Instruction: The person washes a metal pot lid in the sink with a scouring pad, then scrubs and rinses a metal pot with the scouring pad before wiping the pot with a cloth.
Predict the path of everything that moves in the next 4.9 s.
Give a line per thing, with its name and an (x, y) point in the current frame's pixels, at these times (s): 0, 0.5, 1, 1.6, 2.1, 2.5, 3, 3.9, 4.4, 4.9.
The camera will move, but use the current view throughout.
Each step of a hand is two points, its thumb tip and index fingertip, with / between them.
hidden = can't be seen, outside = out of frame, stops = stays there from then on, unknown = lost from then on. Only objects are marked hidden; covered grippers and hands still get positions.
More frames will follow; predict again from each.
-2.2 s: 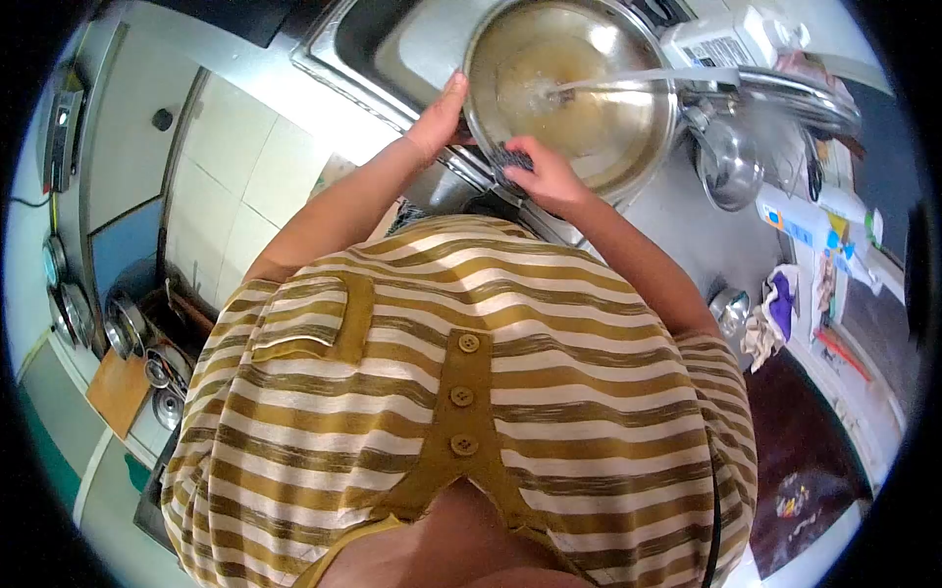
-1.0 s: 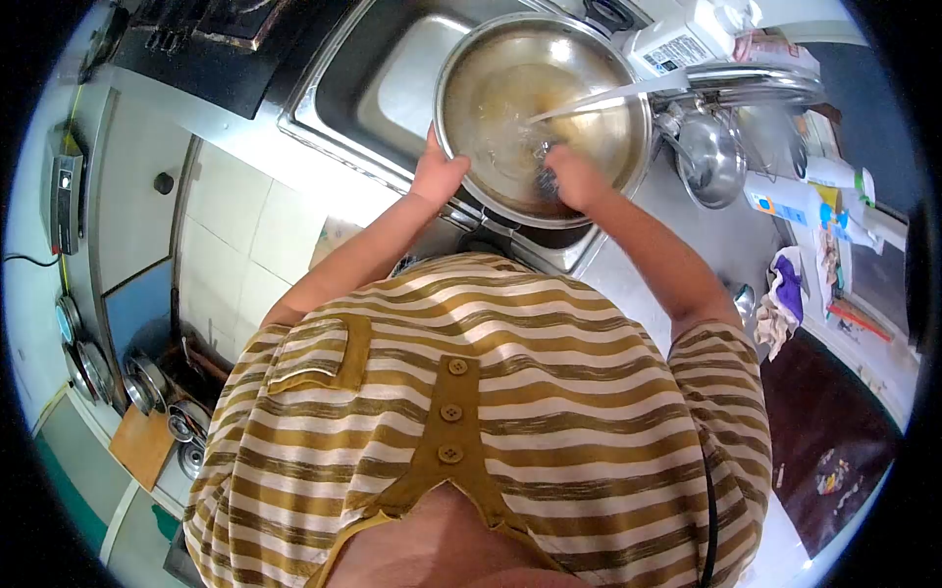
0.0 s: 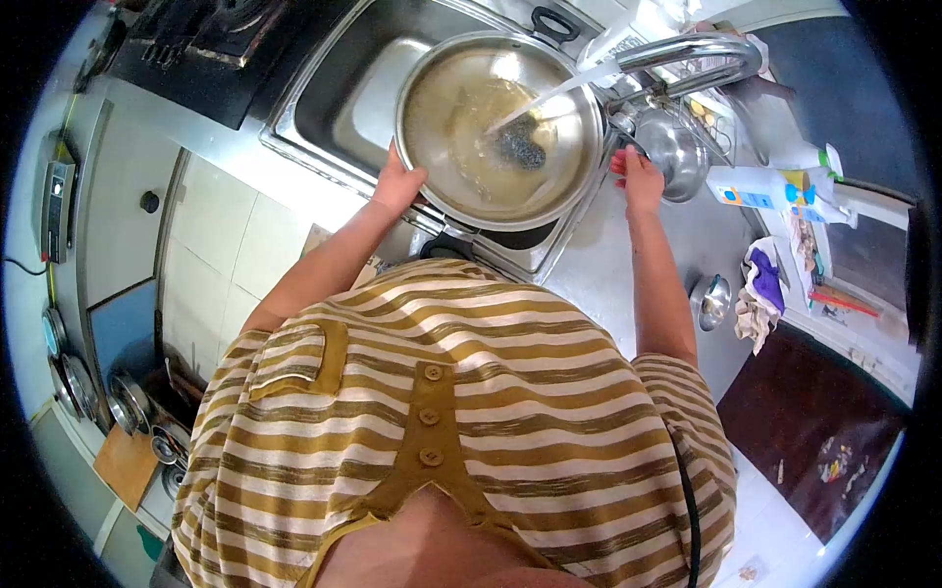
steel wok with black handles: (500, 131) (497, 129) (497, 128) (496, 128) (492, 127) (491, 125) stops
steel wool scouring pad: (518, 144) (514, 129) (424, 100) (564, 154) (441, 124) (446, 68) (413, 122) (402, 86) (533, 51) (460, 124)
left hand: (423, 170)/(404, 132) (424, 167)/(405, 138) (421, 171)/(396, 136) (419, 170)/(396, 135) (419, 169)/(394, 130) (417, 171)/(393, 132) (414, 170)/(387, 128) (415, 169)/(385, 128) (414, 168)/(386, 127) (403, 144)/(395, 133)
right hand: (628, 146)/(616, 152) (519, 143)/(519, 121) (438, 143)/(415, 118) (557, 182)/(558, 172) (441, 130)/(438, 109) (451, 68)/(461, 60) (409, 118)/(413, 112) (406, 69)/(407, 79) (528, 59)/(543, 61) (462, 116)/(459, 110)

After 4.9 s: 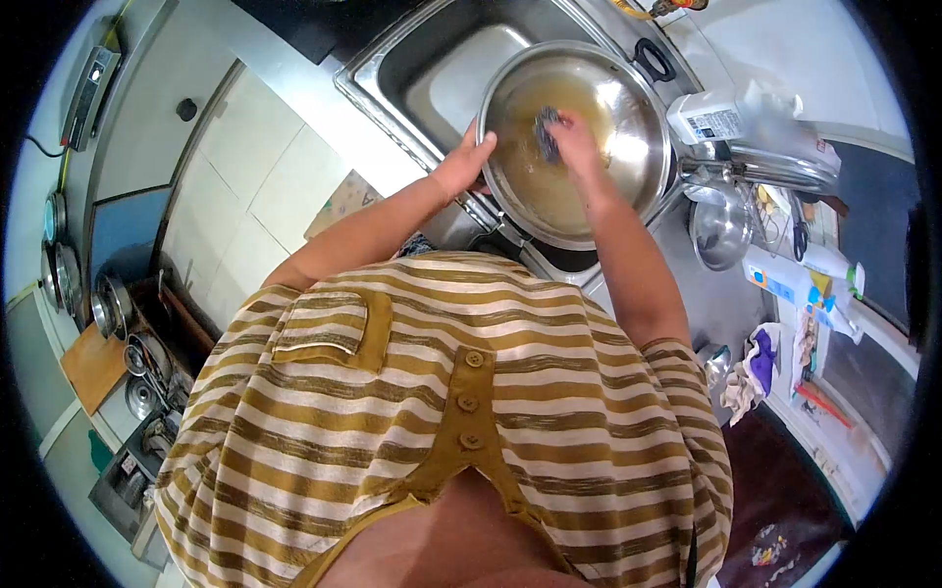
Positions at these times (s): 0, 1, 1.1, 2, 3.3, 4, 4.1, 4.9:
steel wool scouring pad: (548, 134) (522, 211) (553, 227) (521, 196) (592, 64) (640, 121) (638, 140) (643, 161)
left hand: (493, 137)/(482, 120) (503, 150)/(486, 120) (499, 151)/(480, 120) (478, 121)/(493, 145) (501, 165)/(491, 130) (496, 163)/(485, 130) (498, 164)/(486, 128) (491, 165)/(470, 119)
right hand: (550, 126)/(549, 119) (511, 212)/(511, 192) (555, 241)/(549, 220) (526, 209)/(508, 192) (554, 57)/(592, 53) (606, 138)/(629, 118) (614, 160)/(631, 141) (641, 181)/(642, 168)

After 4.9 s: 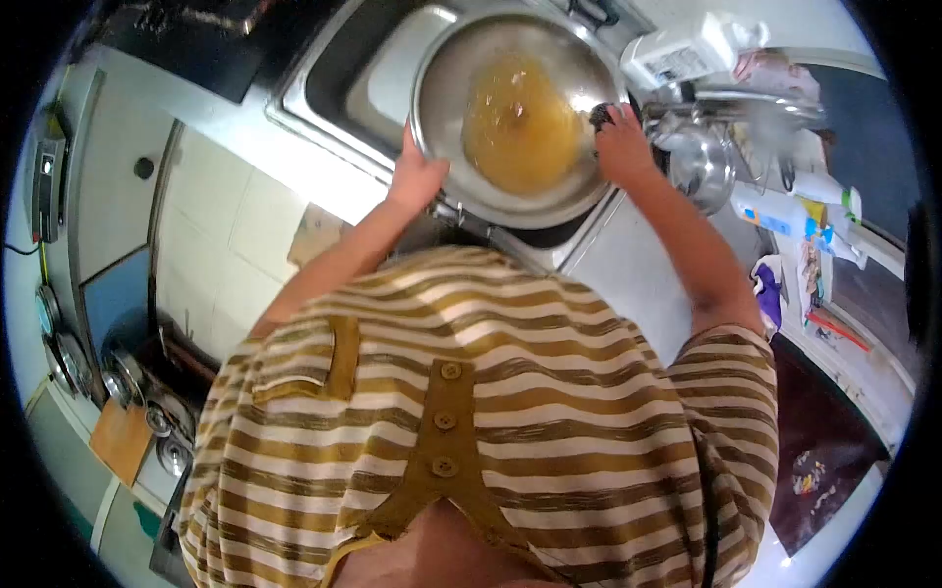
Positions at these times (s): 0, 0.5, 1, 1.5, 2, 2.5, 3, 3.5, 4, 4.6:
steel wool scouring pad: (603, 118) (515, 208) (470, 188) (491, 112) (490, 148) (536, 152) (524, 98) (518, 135) (534, 117) (531, 86)
right hand: (606, 140)/(604, 125) (523, 210)/(516, 203) (486, 191)/(473, 190) (491, 132)/(487, 104) (500, 164)/(495, 137) (543, 165)/(536, 140) (531, 117)/(524, 97) (523, 144)/(520, 130) (540, 117)/(538, 109) (537, 85)/(536, 76)

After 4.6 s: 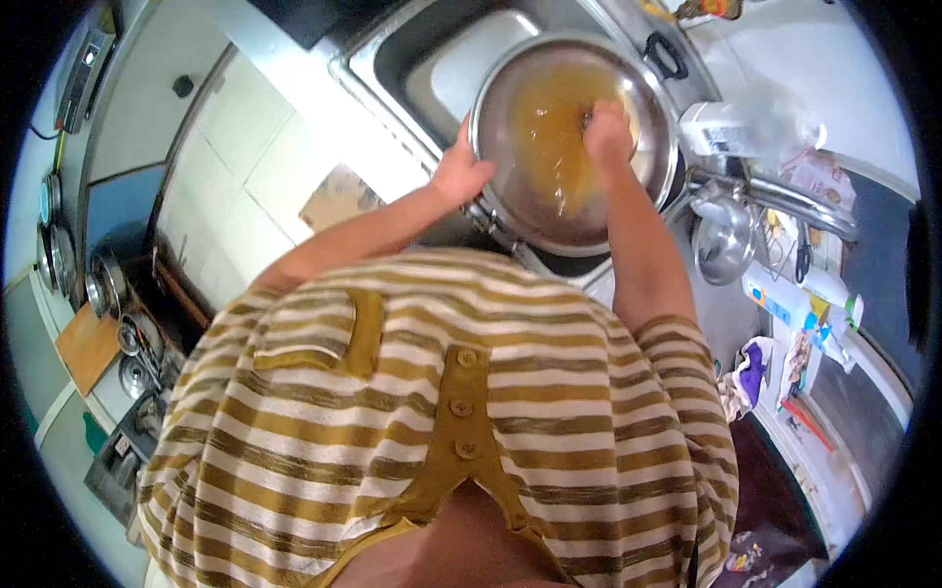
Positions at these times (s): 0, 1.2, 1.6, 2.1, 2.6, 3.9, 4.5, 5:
steel wool scouring pad: (592, 119) (595, 206) (669, 170) (665, 140) (581, 251) (610, 231) (511, 198) (489, 114)
left hand: (489, 163)/(468, 117) (487, 162)/(470, 111) (487, 160)/(467, 109) (487, 159)/(468, 110) (488, 158)/(465, 109) (488, 159)/(464, 109) (477, 126)/(470, 119) (474, 123)/(486, 133)
right hand: (598, 119)/(599, 110) (609, 200)/(609, 189) (659, 184)/(665, 161) (664, 157)/(663, 135) (589, 254)/(595, 245) (613, 238)/(605, 222) (503, 200)/(504, 183) (491, 102)/(501, 99)

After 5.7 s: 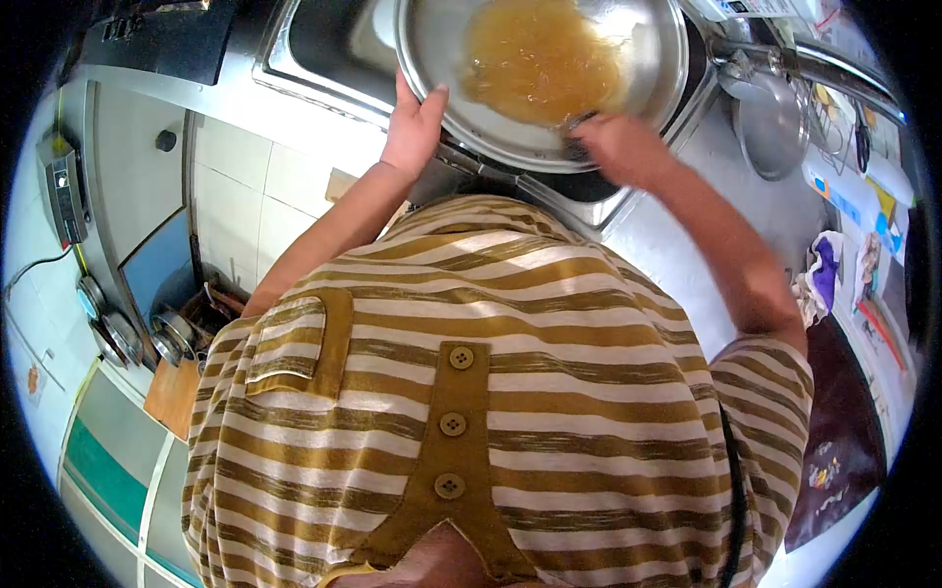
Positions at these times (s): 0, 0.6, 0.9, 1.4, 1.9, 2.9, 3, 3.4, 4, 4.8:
steel wok with black handles: (542, 59) (538, 30) (539, 34) (539, 32) (532, 31) (539, 32) (539, 37) (509, 96) (507, 119) (490, 140)
steel wool scouring pad: (580, 135) (467, 75) (601, 67) (466, 96) outside (592, 169) (588, 176) (637, 215) (693, 186) (649, 102)
left hand: (442, 88)/(414, 61) (445, 103)/(417, 70) (441, 102)/(410, 63) (440, 102)/(411, 63) (444, 105)/(412, 64) (429, 112)/(433, 110) (428, 120)/(430, 118) (448, 224)/(449, 210) (524, 84)/(494, 80) (597, 102)/outside
right hand: (594, 148)/(579, 138) (479, 110)/(457, 83) (603, 101)/(591, 84) (468, 100)/(458, 78) outside (602, 130)/(598, 126) (596, 139)/(594, 130) (633, 182)/(627, 179) (708, 144)/(696, 146) (671, 12)/outside

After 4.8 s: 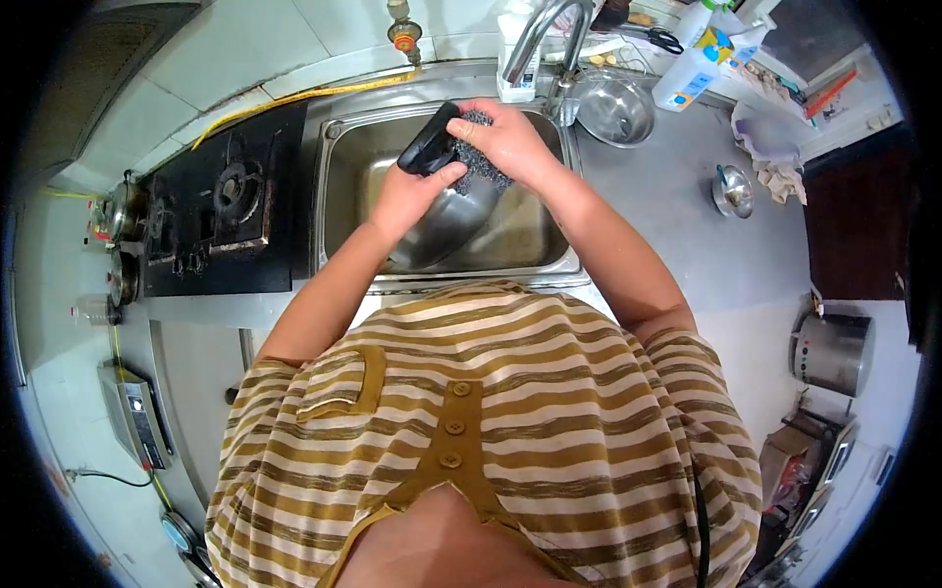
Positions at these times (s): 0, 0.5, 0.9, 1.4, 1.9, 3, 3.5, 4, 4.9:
steel wok with black handles: (445, 213) (460, 175) (466, 169) (454, 171) (444, 178) (449, 167) (456, 167) (455, 165) (460, 184)
steel wool scouring pad: (480, 156) (587, 131) (567, 122) (540, 118) (469, 126) (562, 128) (517, 147) (443, 144) (505, 120)
left hand: (463, 170)/(450, 133) (426, 101)/(430, 110) (410, 89)/(421, 101) (391, 104)/(417, 110) (388, 116)/(422, 120) (375, 102)/(399, 111) (383, 103)/(404, 111) (389, 104)/(408, 113) (353, 154)/(392, 147)
right hand: (452, 125)/(455, 115) (587, 113)/(589, 103) (567, 109)/(571, 101) (537, 127)/(559, 96) (468, 149)/(465, 121) (561, 140)/(565, 117) (511, 150)/(520, 129) (456, 192)/(438, 163) (511, 118)/(500, 97)

